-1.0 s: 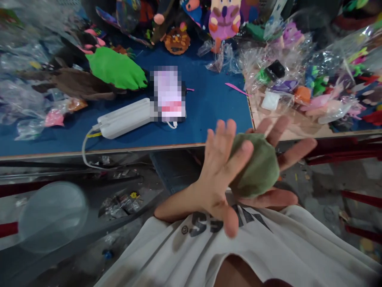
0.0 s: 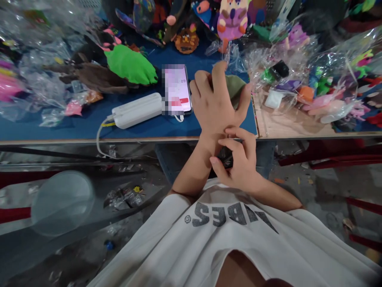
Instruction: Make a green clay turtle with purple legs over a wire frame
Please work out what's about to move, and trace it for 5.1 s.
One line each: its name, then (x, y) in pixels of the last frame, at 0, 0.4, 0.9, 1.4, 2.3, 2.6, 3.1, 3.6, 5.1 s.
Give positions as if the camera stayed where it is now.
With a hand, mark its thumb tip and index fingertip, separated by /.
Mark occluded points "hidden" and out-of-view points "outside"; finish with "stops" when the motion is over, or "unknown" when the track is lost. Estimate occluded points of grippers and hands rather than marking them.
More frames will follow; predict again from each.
olive green clay piece: (233, 88) (234, 91) (224, 102) (241, 133) (208, 162) (210, 156) (208, 166) (192, 163) (223, 167)
left hand: (257, 86)/(226, 67) (251, 88)/(227, 73) (241, 94)/(216, 76) (233, 137)/(225, 106) (168, 150)/(206, 148) (165, 158)/(205, 132) (162, 140)/(198, 130) (163, 135)/(198, 141) (181, 147)/(215, 116)
right hand: (212, 162)/(216, 146) (209, 166)/(216, 156) (221, 168)/(230, 161) (240, 139)/(242, 133) (209, 188)/(208, 157) (214, 170)/(212, 151) (215, 180)/(209, 166) (216, 194)/(202, 172) (257, 168)/(229, 156)

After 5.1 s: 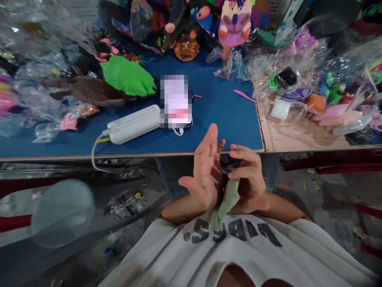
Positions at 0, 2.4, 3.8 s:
olive green clay piece: (227, 201) (238, 175) (234, 174)
left hand: (178, 178)/(217, 139) (221, 161)/(222, 155) (228, 177)/(236, 156)

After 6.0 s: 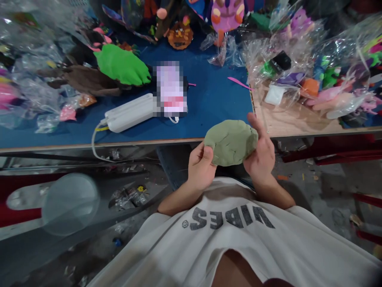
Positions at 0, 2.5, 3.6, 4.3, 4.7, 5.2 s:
olive green clay piece: (231, 143) (229, 154) (221, 148) (226, 122) (227, 111) (227, 114)
left hand: (209, 145)/(220, 140) (214, 162)/(202, 123) (193, 158)/(213, 130) (217, 138)/(198, 99) (225, 132)/(209, 86) (230, 135)/(215, 89)
right hand: (257, 140)/(252, 116) (243, 154)/(235, 141) (212, 176)/(227, 136) (243, 120)/(244, 111) (240, 102)/(239, 92) (233, 139)/(235, 93)

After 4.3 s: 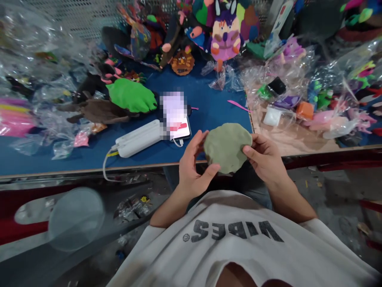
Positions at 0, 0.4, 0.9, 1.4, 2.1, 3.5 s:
olive green clay piece: (227, 147) (227, 135) (227, 136) stops
black glasses case: (189, 110) (189, 110) (189, 110) (189, 110) (189, 110) (177, 86)
left hand: (219, 167)/(202, 132) (227, 156)/(210, 118) (231, 159)/(216, 118) (231, 156)/(218, 120) (199, 129)/(167, 101) (188, 126)/(168, 108)
right hand: (243, 149)/(244, 139) (239, 130)/(238, 118) (235, 160)/(235, 120) (232, 158)/(231, 122) (231, 143)/(226, 127) (189, 93)/(181, 81)

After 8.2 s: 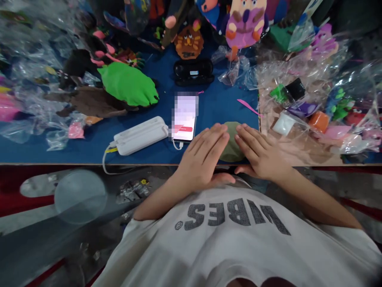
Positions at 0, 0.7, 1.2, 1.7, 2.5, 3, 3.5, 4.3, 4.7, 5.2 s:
olive green clay piece: (232, 142) (231, 142) (231, 142) (231, 142) (231, 142) (231, 142) (231, 142) (234, 144) (239, 151) (231, 149)
smartphone with lit screen: (185, 117) (185, 117) (186, 112) (178, 89) (178, 92) (178, 95) stops
black glasses case: (193, 73) (193, 73) (193, 72) (198, 80) (197, 87) stops
left hand: (237, 176)/(232, 132) (214, 137)/(190, 107) (194, 127)/(172, 99) (188, 111)/(162, 87) (194, 113)/(176, 91) (190, 103)/(177, 83) (226, 152)/(216, 125) (227, 138)/(225, 135) (237, 144)/(234, 141) (226, 158)/(222, 153)
right hand: (234, 175)/(235, 135) (242, 144)/(240, 114) (200, 89)/(195, 45) (204, 93)/(198, 67) (230, 116)/(218, 84) (247, 155)/(246, 135) (236, 145)/(248, 121) (246, 145)/(244, 141) (256, 147)/(249, 144) (255, 149)/(248, 142)

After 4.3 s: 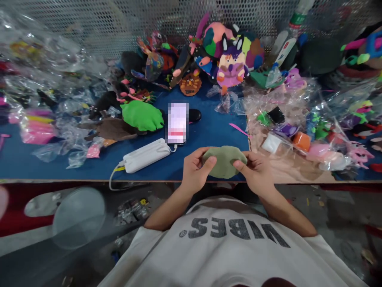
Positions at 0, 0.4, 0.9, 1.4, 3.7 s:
olive green clay piece: (224, 162) (229, 168) (221, 166) (221, 180) hidden
left hand: (216, 157)/(216, 154) (225, 161)/(224, 159) (215, 174)/(214, 170) (207, 191)/(209, 185) (119, 198)/(152, 162)
right hand: (233, 162)/(233, 159) (241, 164)/(237, 161) (239, 166)/(235, 159) (238, 189)/(235, 177) unknown

